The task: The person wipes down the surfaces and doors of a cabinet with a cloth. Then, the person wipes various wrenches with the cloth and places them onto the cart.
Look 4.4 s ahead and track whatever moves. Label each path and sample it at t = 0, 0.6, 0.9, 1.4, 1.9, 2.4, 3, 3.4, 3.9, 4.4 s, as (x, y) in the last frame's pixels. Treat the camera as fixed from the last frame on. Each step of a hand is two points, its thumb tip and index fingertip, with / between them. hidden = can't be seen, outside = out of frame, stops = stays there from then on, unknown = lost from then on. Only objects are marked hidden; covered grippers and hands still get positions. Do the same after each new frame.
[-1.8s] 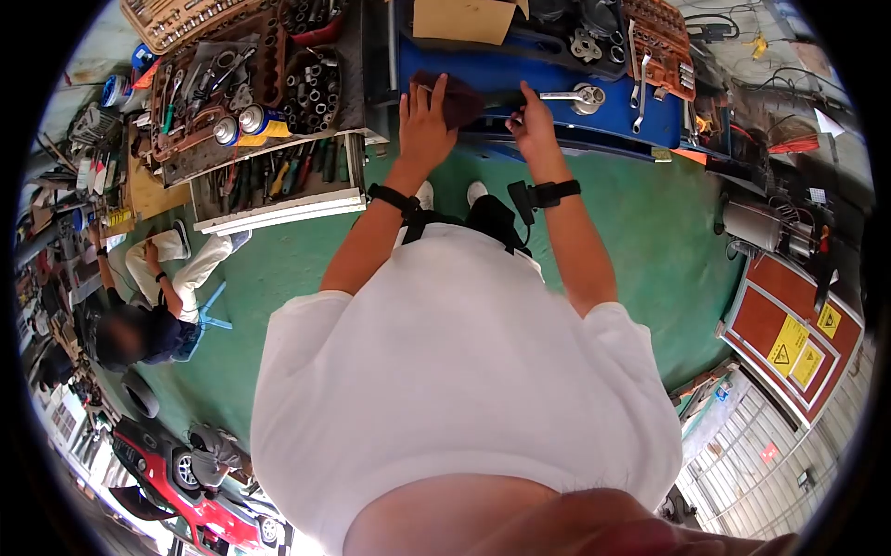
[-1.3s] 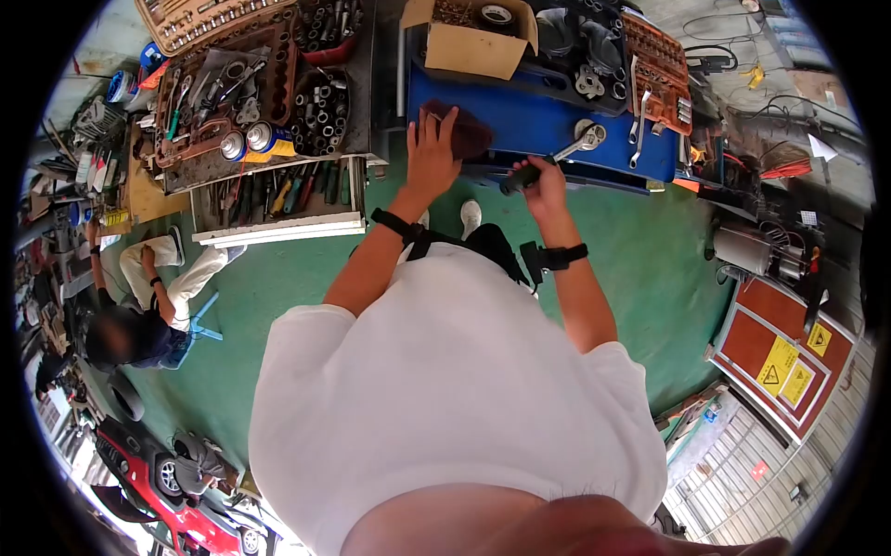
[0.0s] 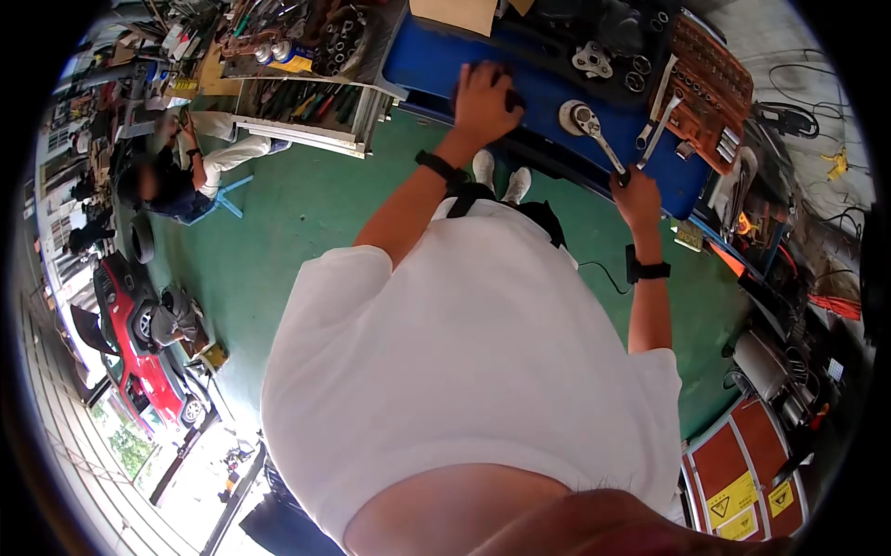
dark maroon cloth: (498, 95) (484, 86) (476, 83) (456, 76) (590, 143) (618, 155) (466, 70) (442, 60) stops
ratchet wrench with green handle: (607, 149) (599, 157) (606, 160) (662, 205) (704, 208) (703, 210) (671, 206) (643, 182) (593, 135) (553, 96)
left hand: (517, 108)/(511, 88) (513, 103)/(496, 76) (492, 101)/(483, 76) (483, 84)/(465, 61) (627, 173)/(619, 145) (636, 182)/(633, 157) (483, 79)/(466, 61) (461, 68)/(437, 52) (461, 74)/(443, 52) (456, 71)/(445, 51)
right hand: (614, 176)/(624, 178) (594, 173)/(606, 182) (592, 172)/(601, 188) (641, 211)/(641, 227) (687, 213)/(687, 228) (694, 219)/(697, 221) (676, 224)/(684, 228) (646, 202)/(655, 205) (597, 156)/(611, 161) (562, 116)/(573, 110)

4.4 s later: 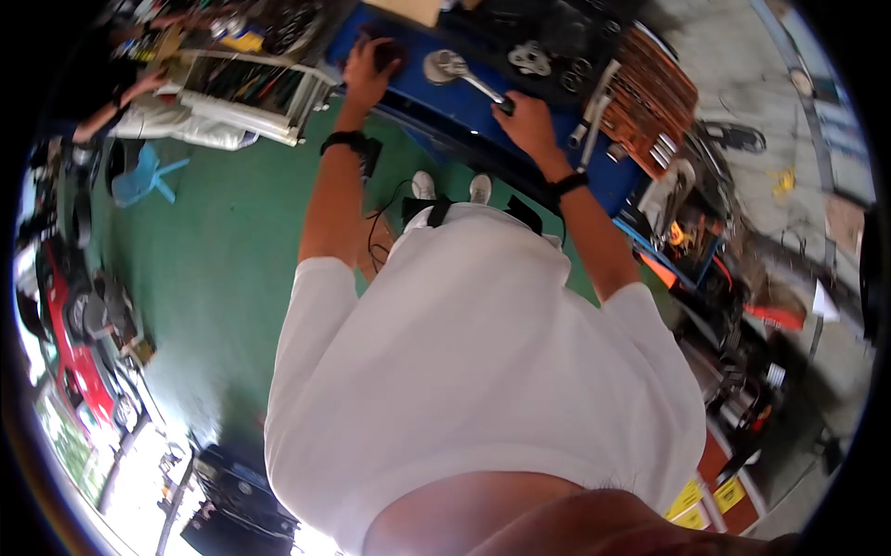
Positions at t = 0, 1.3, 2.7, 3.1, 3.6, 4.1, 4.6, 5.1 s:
dark maroon cloth: (384, 53) (649, 212) (649, 192) (667, 167) (678, 132) (664, 165) (667, 164) (695, 213)
ratchet wrench with green handle: (486, 89) (499, 102) stops
silver box-end wrench: (594, 131) (594, 131) (594, 131) (594, 131) (594, 131) (594, 131) (581, 131) (638, 170)
left hand: (395, 58)/(388, 38) (596, 169)/(587, 161) (613, 199)/(610, 189) (613, 198)/(610, 191) (612, 196)/(608, 190) (595, 169)/(584, 150) (575, 161)/(570, 147) (621, 182)/(623, 170)
right hand: (493, 108)/(505, 104) (652, 218)/(663, 199) (646, 193)/(663, 191) (661, 171)/(674, 153) (673, 137)/(681, 123) (662, 170)/(666, 152) (664, 165)/(670, 150) (690, 222)/(708, 203)

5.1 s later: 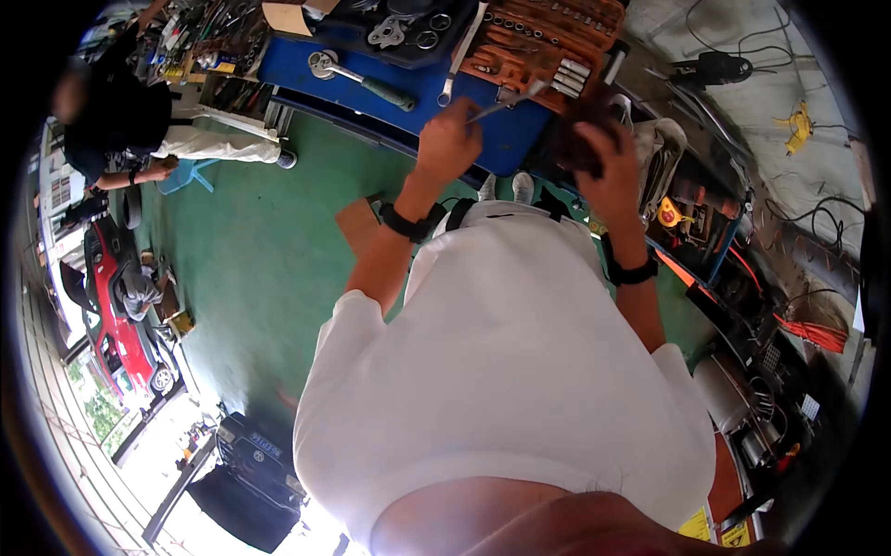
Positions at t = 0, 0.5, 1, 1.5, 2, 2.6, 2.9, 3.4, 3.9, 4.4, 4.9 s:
dark maroon cloth: (579, 139) (531, 141) (525, 130) (557, 171) (591, 156) (711, 136) (595, 111) (552, 125) (501, 128) (450, 129) (498, 139)
silver box-end wrench: (501, 106) (498, 118) (493, 135) (500, 166) (519, 162) (461, 126) (519, 160) (524, 127) (467, 107) (417, 125) (436, 136)
left hand: (472, 123)/(470, 108) (498, 152)/(502, 133) (490, 140)/(495, 116) (477, 174)/(473, 167) (484, 168)/(486, 164) (431, 155)/(436, 150) (474, 172)/(479, 160) (490, 147)/(497, 155) (439, 131)/(429, 102) (431, 134)/(424, 115) (401, 145)/(397, 125)
right hand: (584, 156)/(587, 117) (554, 153)/(529, 121) (541, 153)/(527, 114) (583, 185)/(553, 145) (604, 176)/(588, 121) (699, 155)/(709, 119) (604, 138)/(597, 92) (559, 151)/(548, 104) (485, 145)/(488, 115) (465, 144)/(458, 116) (509, 157)/(502, 122)

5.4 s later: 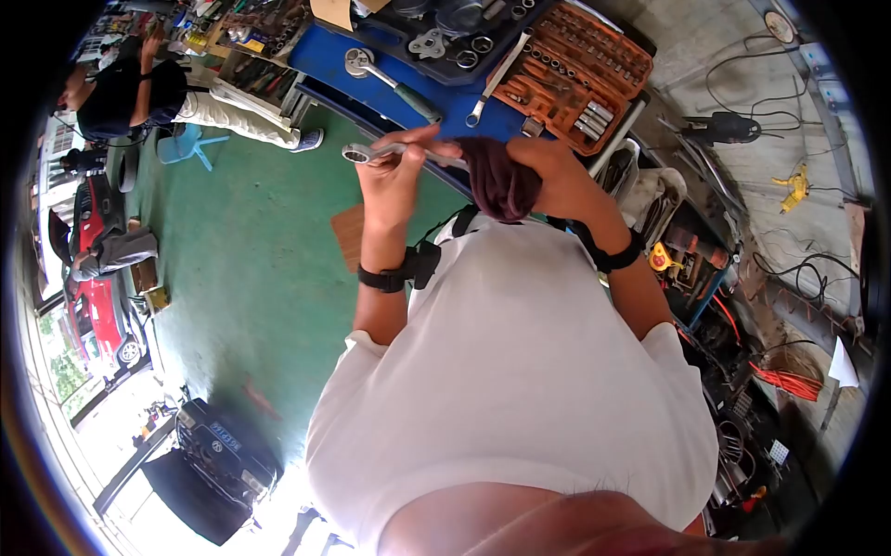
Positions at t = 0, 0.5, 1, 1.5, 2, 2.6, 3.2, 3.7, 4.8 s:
dark maroon cloth: (500, 178) (475, 149) (543, 172) (598, 198) (585, 192) (584, 191) (561, 196) (517, 191) (525, 224)
silver box-end wrench: (434, 156) (414, 94) (472, 135) (493, 67) (542, 68) (422, 55) (449, 141) (458, 142) (426, 137)
left hand: (414, 144)/(429, 127) (408, 83)/(448, 96) (479, 140)/(497, 136) (490, 65)/(504, 86) (543, 70)/(541, 83) (408, 30)/(427, 63) (390, 78)/(418, 115) (412, 82)/(452, 131) (377, 96)/(419, 147)
right hand: (505, 199)/(505, 166) (479, 166)/(487, 134) (533, 189)/(535, 145) (602, 207)/(609, 175) (588, 206)/(590, 174) (589, 206)/(589, 174) (569, 210)/(564, 167) (519, 200)/(477, 165) (535, 235)/(506, 203)

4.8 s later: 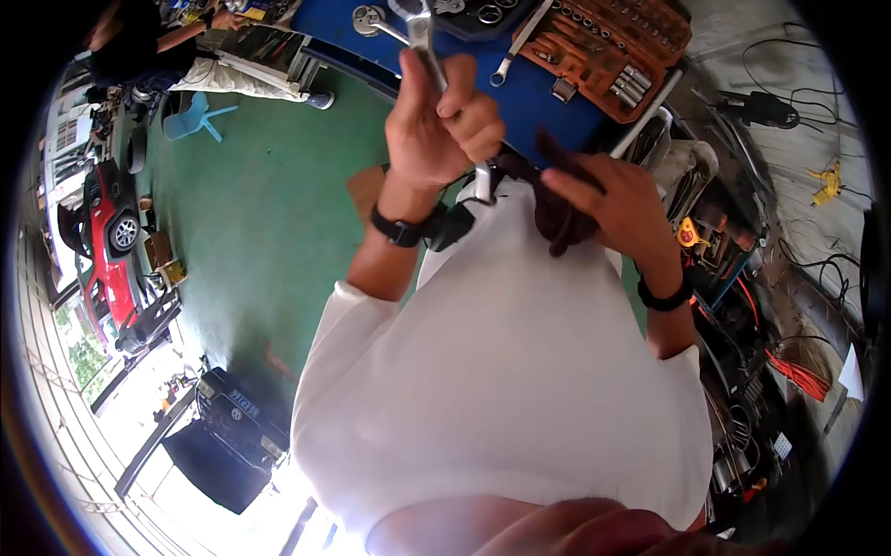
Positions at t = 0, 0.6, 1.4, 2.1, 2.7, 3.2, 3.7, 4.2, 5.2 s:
dark maroon cloth: (562, 202) (576, 140) (550, 92) (549, 93) (548, 92) (544, 87) (550, 88) stops
silver box-end wrench: (450, 100) (468, 111) (476, 111) (487, 100) (491, 91) (488, 88) (486, 82) (483, 88) (490, 90)
left hand: (387, 53)/(441, 113) (471, 104)/(480, 120) (477, 103)/(482, 118) (492, 89)/(494, 107) (496, 81)/(499, 97) (494, 76)/(500, 92) (491, 71)/(499, 87) (487, 78)/(496, 94) (494, 82)/(501, 97)
right hand: (572, 212)/(543, 178) (596, 150)/(575, 105) (570, 100)/(550, 54) (568, 105)/(550, 64) (574, 100)/(550, 59) (567, 98)/(540, 53) (570, 94)/(552, 58) (566, 91)/(551, 59) (559, 92)/(545, 60)

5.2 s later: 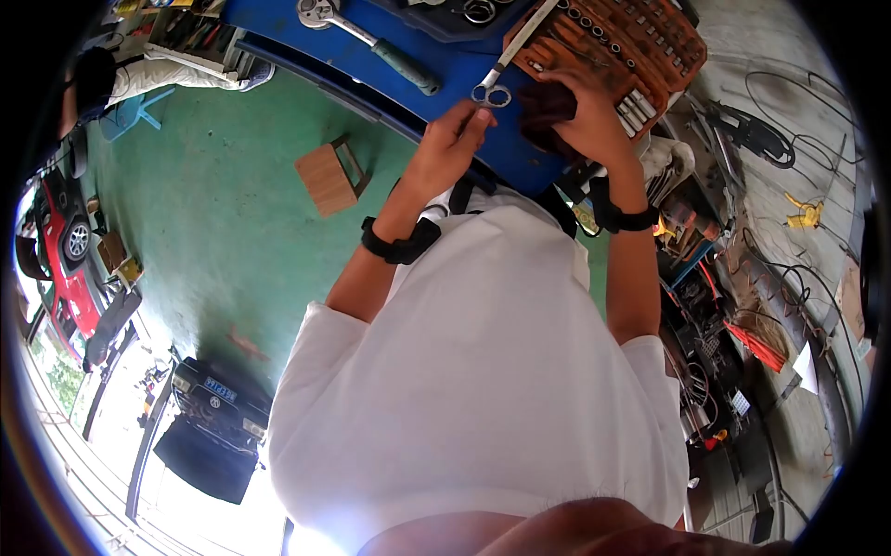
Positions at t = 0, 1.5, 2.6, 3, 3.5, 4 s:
dark maroon cloth: (547, 113) (606, 174) (600, 183) (599, 183) (569, 173) (592, 168)
silver box-end wrench: (476, 114) (545, 48) (565, 56) stops
left hand: (485, 112)/(490, 126) (551, 55)/(558, 39) (574, 34)/(567, 14) (579, 36)/(568, 19) (547, 46)/(528, 36) (518, 87)/(501, 61)
right hand: (555, 117)/(544, 78) (612, 195)/(636, 168) (613, 210)/(625, 184) (611, 212)/(624, 185) (580, 204)/(577, 172) (603, 199)/(606, 165)

